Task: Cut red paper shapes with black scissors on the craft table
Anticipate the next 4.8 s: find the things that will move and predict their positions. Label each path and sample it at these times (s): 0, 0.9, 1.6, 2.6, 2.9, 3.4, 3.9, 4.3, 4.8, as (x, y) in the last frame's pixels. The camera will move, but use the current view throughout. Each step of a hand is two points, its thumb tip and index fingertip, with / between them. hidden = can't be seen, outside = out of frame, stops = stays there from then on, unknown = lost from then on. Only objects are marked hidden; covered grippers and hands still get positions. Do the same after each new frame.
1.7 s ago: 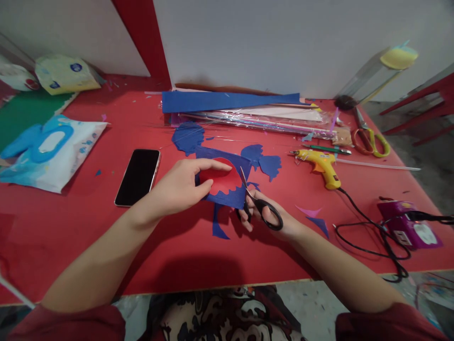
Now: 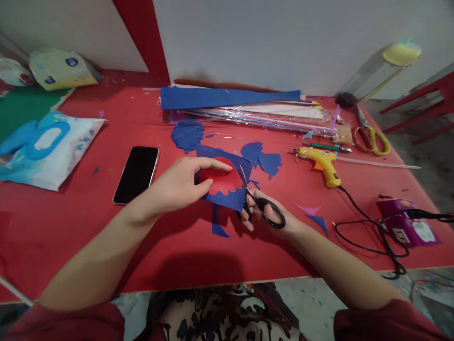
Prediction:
blue paper with red scalloped template: (223, 182) (223, 181) (223, 184) (223, 185) (223, 185) (223, 186) (223, 188) stops
left hand: (208, 182)/(231, 169) (208, 182)/(230, 169) (208, 184)/(231, 173) (207, 184)/(229, 174) (207, 184)/(229, 173) (207, 184)/(229, 175) (207, 186)/(228, 178) (207, 187)/(229, 178) (205, 189)/(229, 181)

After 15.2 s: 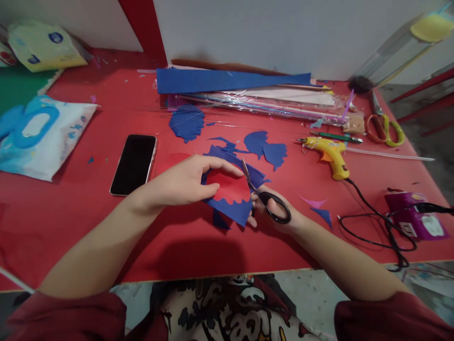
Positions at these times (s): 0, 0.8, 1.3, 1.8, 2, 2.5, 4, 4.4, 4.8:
left hand: (211, 185)/(239, 177) (214, 187)/(240, 178) (215, 185)/(239, 177) (216, 186)/(240, 177) (217, 185)/(241, 176) (217, 185)/(244, 175) (215, 184)/(242, 180) (210, 186)/(238, 185) (206, 188)/(237, 187)
right hand: (270, 204)/(249, 201) (271, 204)/(253, 201) (273, 204)/(256, 200) (269, 204)/(255, 199) (269, 203)/(255, 199) (272, 207)/(257, 197) (270, 212)/(252, 201) stops

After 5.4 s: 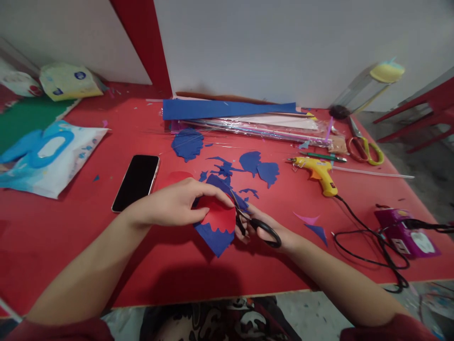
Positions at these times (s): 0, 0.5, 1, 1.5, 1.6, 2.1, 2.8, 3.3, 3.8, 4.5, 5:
blue paper with red scalloped template: (219, 218) (217, 220) (218, 218) (218, 216) (219, 215) (223, 216) (227, 213) (226, 215) (232, 214) (229, 214) (228, 214)
left hand: (201, 209)/(232, 209) (200, 209)/(232, 209) (200, 206)/(231, 206) (201, 206)/(232, 206) (201, 206)/(233, 206) (206, 207)/(235, 203) (214, 205)/(236, 200) (214, 205)/(237, 202) (220, 205)/(242, 201) (214, 205)/(240, 201) (216, 204)/(239, 202)

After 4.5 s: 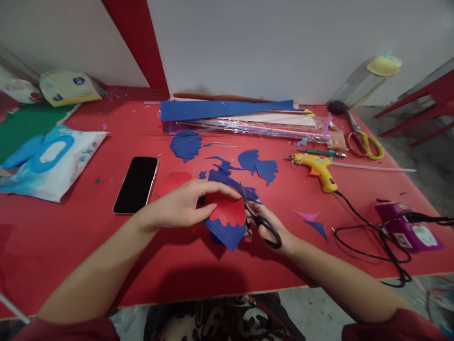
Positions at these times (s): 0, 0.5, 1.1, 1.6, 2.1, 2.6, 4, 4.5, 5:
blue paper with red scalloped template: (228, 212) (226, 212) (227, 213) (222, 216) (222, 218) (219, 220) (217, 224) stops
left hand: (213, 204)/(238, 199) (214, 203)/(237, 200) (215, 203)/(237, 199) (207, 206)/(235, 204) (207, 208)/(235, 207) (202, 211)/(234, 209) (203, 214)/(235, 215) (200, 212)/(234, 213) (199, 211)/(233, 211)
right hand: (260, 229)/(241, 212) (258, 229)/(239, 212) (260, 230)/(243, 214) (260, 231)/(245, 221) (261, 234)/(242, 218) stops

